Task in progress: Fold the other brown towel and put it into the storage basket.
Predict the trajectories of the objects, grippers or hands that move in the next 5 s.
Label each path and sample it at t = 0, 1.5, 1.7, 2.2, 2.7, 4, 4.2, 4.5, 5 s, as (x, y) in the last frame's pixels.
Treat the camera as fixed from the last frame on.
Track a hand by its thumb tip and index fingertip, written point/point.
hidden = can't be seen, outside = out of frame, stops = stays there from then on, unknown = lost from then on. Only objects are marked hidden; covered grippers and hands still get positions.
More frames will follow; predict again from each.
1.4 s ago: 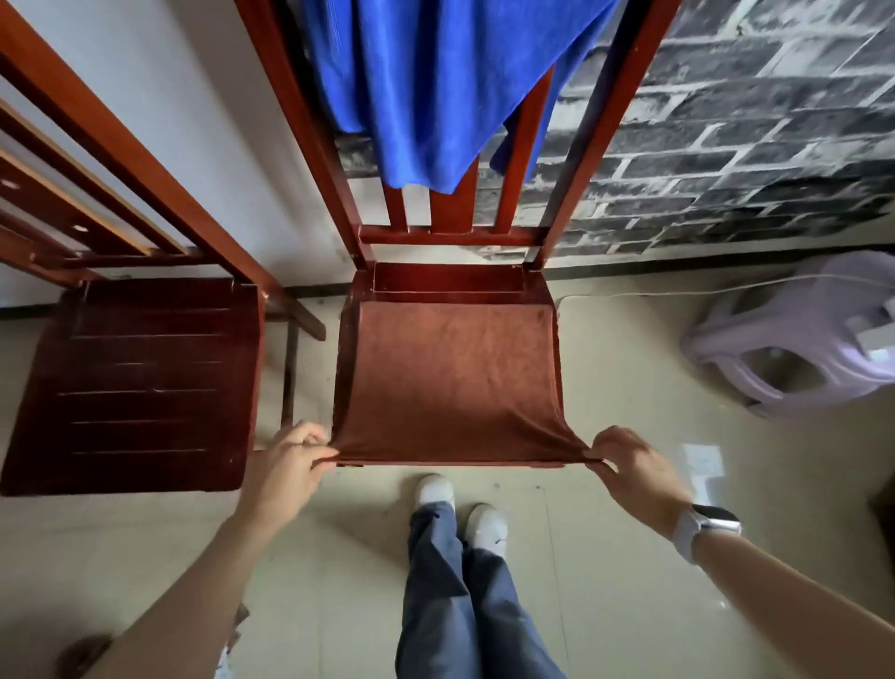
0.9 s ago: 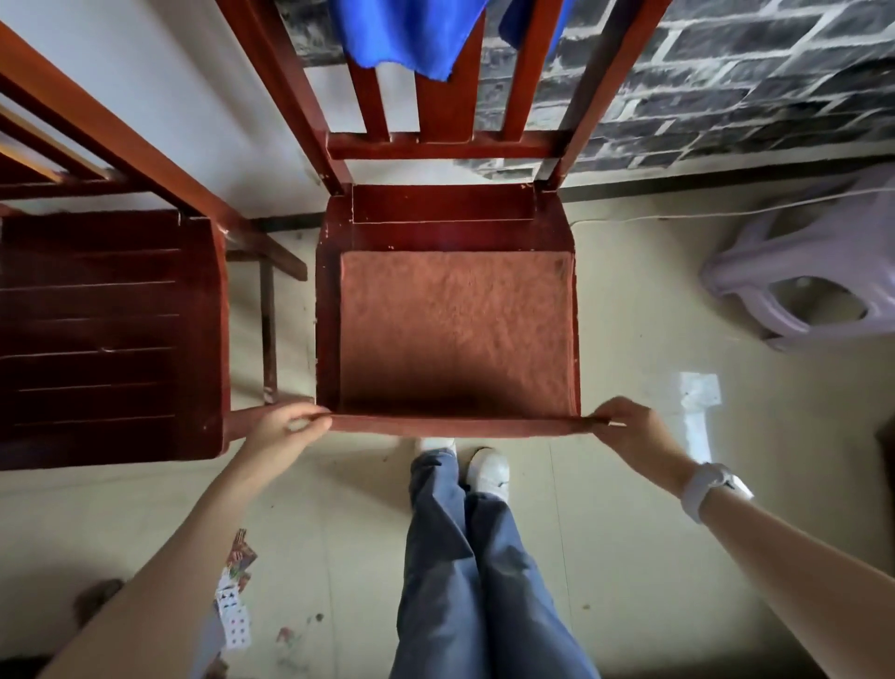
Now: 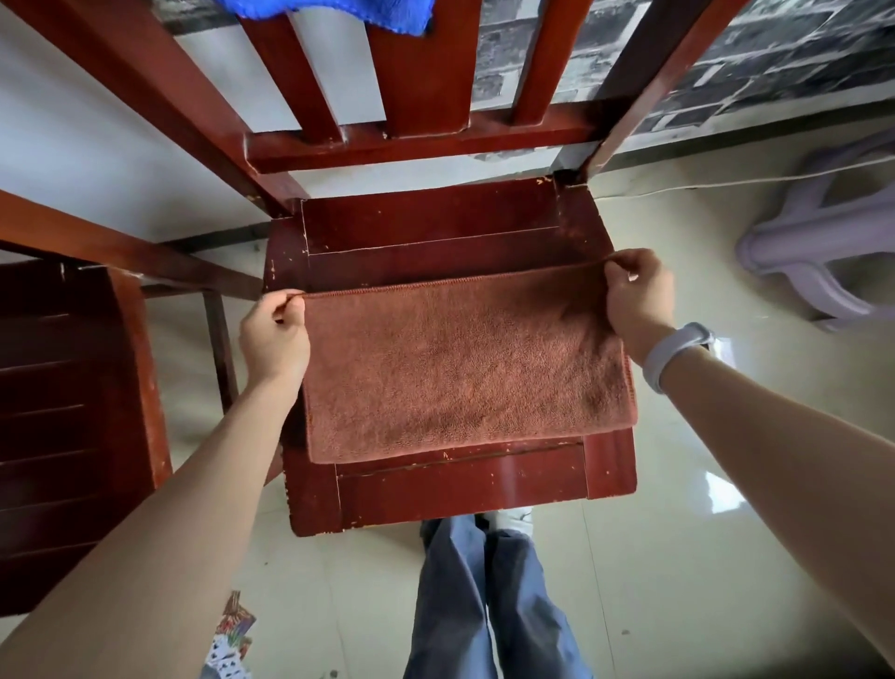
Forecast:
brown towel: (466, 364) (459, 357) (461, 358) (456, 356) (465, 365) (360, 378) (349, 384) (381, 364) (381, 366)
left hand: (290, 297)/(295, 289) (413, 405)/(383, 352) (371, 407)/(327, 363) (420, 435)/(392, 384) (411, 435)/(395, 394) (299, 445)/(304, 440) (299, 445)/(278, 412) (377, 423)/(336, 373) (392, 429)/(333, 366)
right hand: (613, 263)/(607, 253) (517, 396)/(514, 344) (613, 378)/(636, 328) (612, 360)/(618, 354) (597, 359)/(590, 342) (355, 300)/(358, 270) (374, 320)/(347, 284) (399, 408)/(377, 355) (467, 470)/(430, 427)

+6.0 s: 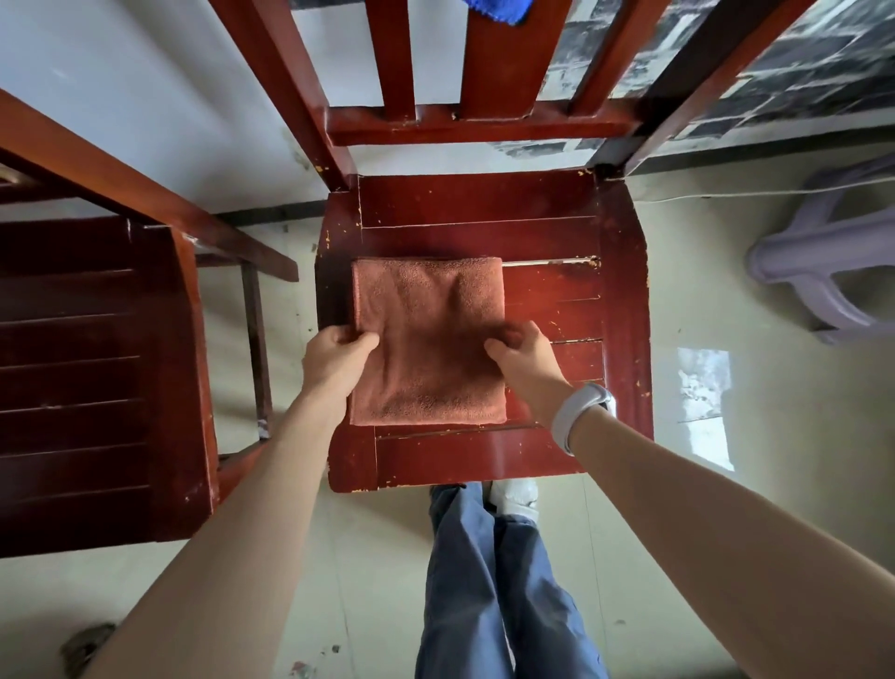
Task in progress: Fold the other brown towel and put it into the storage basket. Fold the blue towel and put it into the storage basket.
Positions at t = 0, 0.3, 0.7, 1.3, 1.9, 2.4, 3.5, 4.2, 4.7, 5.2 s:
brown towel: (428, 340) (513, 394) outside hidden hidden outside outside hidden hidden hidden
left hand: (374, 330)/(371, 333) (423, 355)/(417, 355) outside/(868, 447) unknown
right hand: (487, 338)/(497, 324) (583, 378)/(576, 343) outside unknown

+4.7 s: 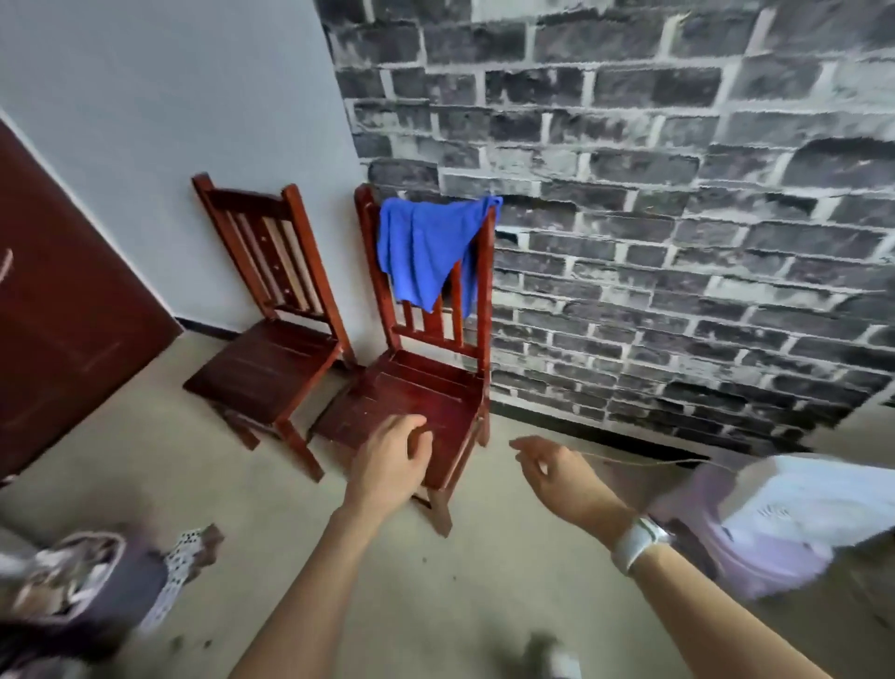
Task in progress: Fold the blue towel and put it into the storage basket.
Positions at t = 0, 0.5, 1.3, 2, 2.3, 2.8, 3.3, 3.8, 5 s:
blue towel: (431, 245) (431, 245) (427, 234) (397, 312) (412, 305) (445, 269) (433, 274) (439, 246) (405, 225)
left hand: (424, 431)/(422, 415) (323, 285)/(326, 277) (405, 217)/(410, 208) (391, 251)/(393, 256) (404, 240)/(407, 242) (416, 246)/(427, 225) (440, 223)/(442, 222) (433, 170)/(433, 167) (406, 210)/(402, 210)
right hand: (522, 452)/(506, 445) (390, 287)/(384, 286) (439, 214)/(446, 209) (440, 299)/(439, 307) (473, 280)/(479, 283) (459, 246)/(456, 229) (485, 225)/(470, 205) (455, 301)/(475, 302) (426, 172)/(432, 166)

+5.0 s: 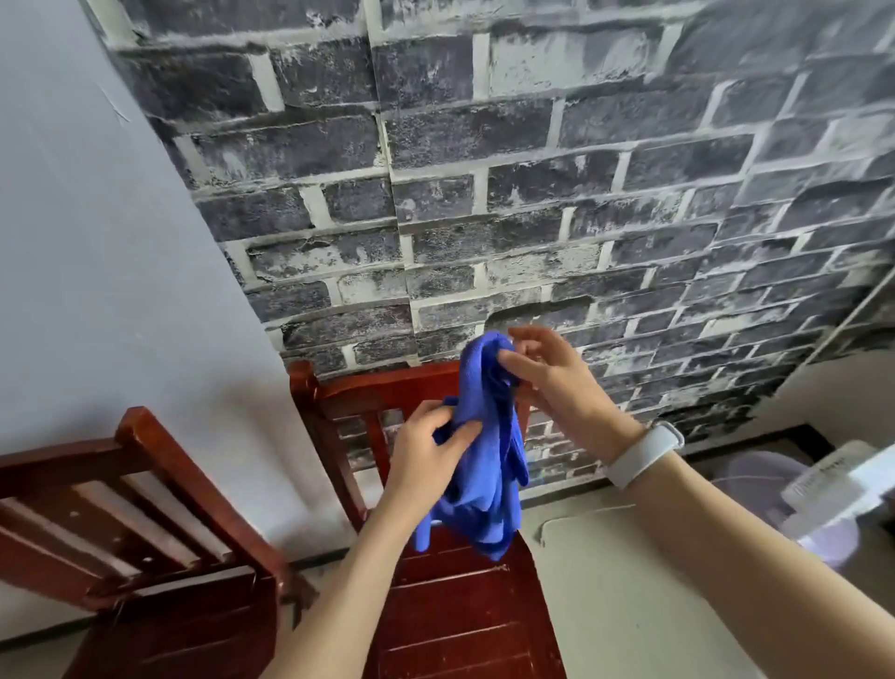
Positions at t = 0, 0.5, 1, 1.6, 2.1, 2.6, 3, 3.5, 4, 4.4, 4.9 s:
blue towel: (482, 448) (493, 493) (480, 484) (497, 558) (495, 565) (478, 610) (469, 629) outside (444, 625) (448, 607) (448, 603)
left hand: (477, 424)/(477, 429) (492, 427)/(499, 435) (367, 467)/(374, 438) (375, 528)/(382, 513) (361, 586)/(373, 559) (339, 617)/(341, 602) (332, 644)/(329, 647) outside (346, 573)/(347, 567) (362, 614)/(352, 609) outside
right hand: (497, 355)/(497, 340) (535, 415)/(528, 419) (617, 428)/(611, 421) (635, 446)/(630, 457) (626, 477)/(616, 474) (597, 562)/(577, 524) (618, 557)/(600, 549) (630, 654)/(609, 636) (539, 542)/(534, 536) (533, 589)/(527, 588) outside

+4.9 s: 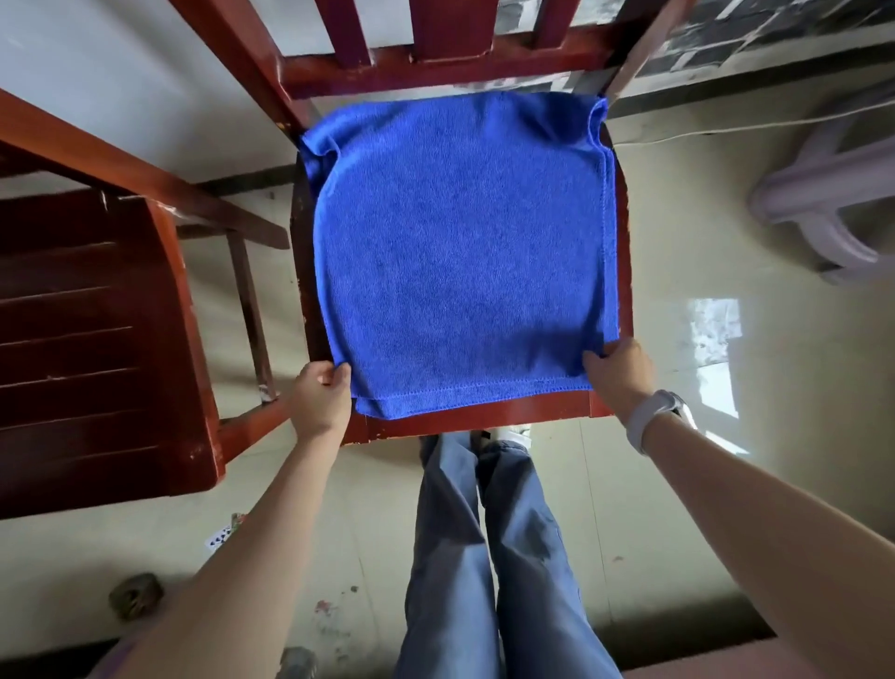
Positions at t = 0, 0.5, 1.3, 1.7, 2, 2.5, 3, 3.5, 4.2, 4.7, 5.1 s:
blue towel: (464, 255) (469, 257) (471, 253) (471, 251) (472, 251) (475, 262) (483, 245) (572, 228) hidden hidden hidden
left hand: (340, 361)/(334, 366) (345, 395)/(346, 393) (387, 393)/(387, 401) (403, 384)/(400, 390) (405, 369)/(399, 367) (333, 397)/(329, 395) (272, 360)/(263, 341) (93, 275)/(32, 142) unknown
right hand: (592, 357)/(602, 368) (619, 370)/(618, 371) (607, 370)/(603, 377) (619, 375)/(618, 383) (621, 375)/(620, 383) (665, 358)/(649, 353) (755, 325)/(749, 304) outside unknown

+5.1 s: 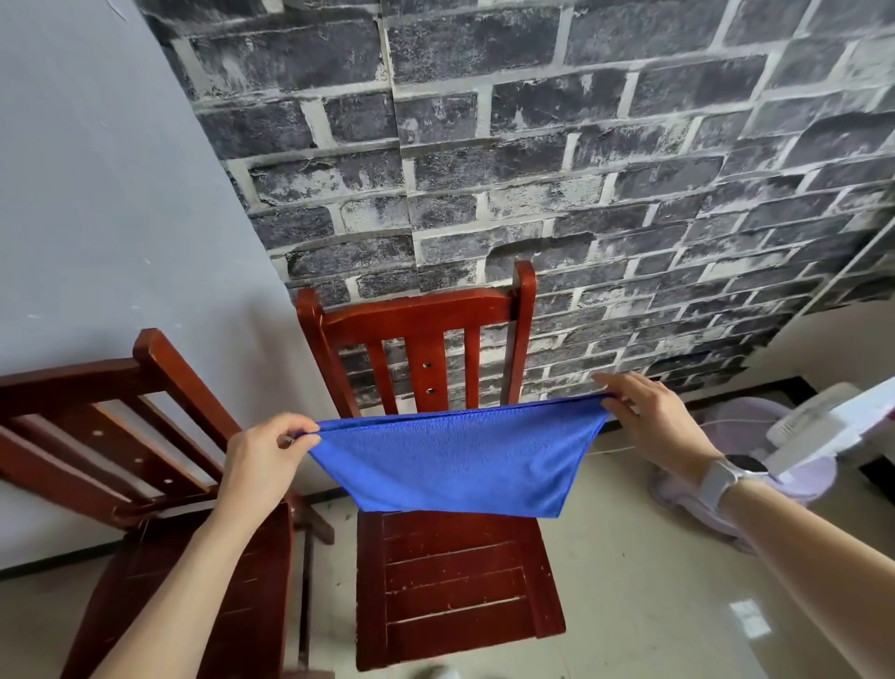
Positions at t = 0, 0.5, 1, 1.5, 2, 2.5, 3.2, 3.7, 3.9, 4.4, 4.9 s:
blue towel: (454, 459) (459, 517) (451, 565) (444, 518) (446, 536) (450, 550) (452, 559) stops
left hand: (312, 439)/(315, 429) (321, 531)/(329, 521) (332, 529)/(339, 525) (356, 474)/(359, 467) (362, 539)/(361, 539) (371, 595)/(371, 603) (380, 622)/(372, 631) (439, 619)/(443, 588) (415, 634)/(424, 602) (430, 561)/(431, 537) (410, 559)/(399, 531)
right hand: (608, 397)/(595, 381) (615, 487)/(601, 485) (566, 491)/(555, 489) (521, 450)/(516, 446) (535, 525)/(531, 520) (553, 576)/(545, 570) (558, 596)/(547, 596) (485, 608)/(471, 585) (509, 619)/(493, 599) (470, 560)/(460, 537) (507, 540)/(510, 514)

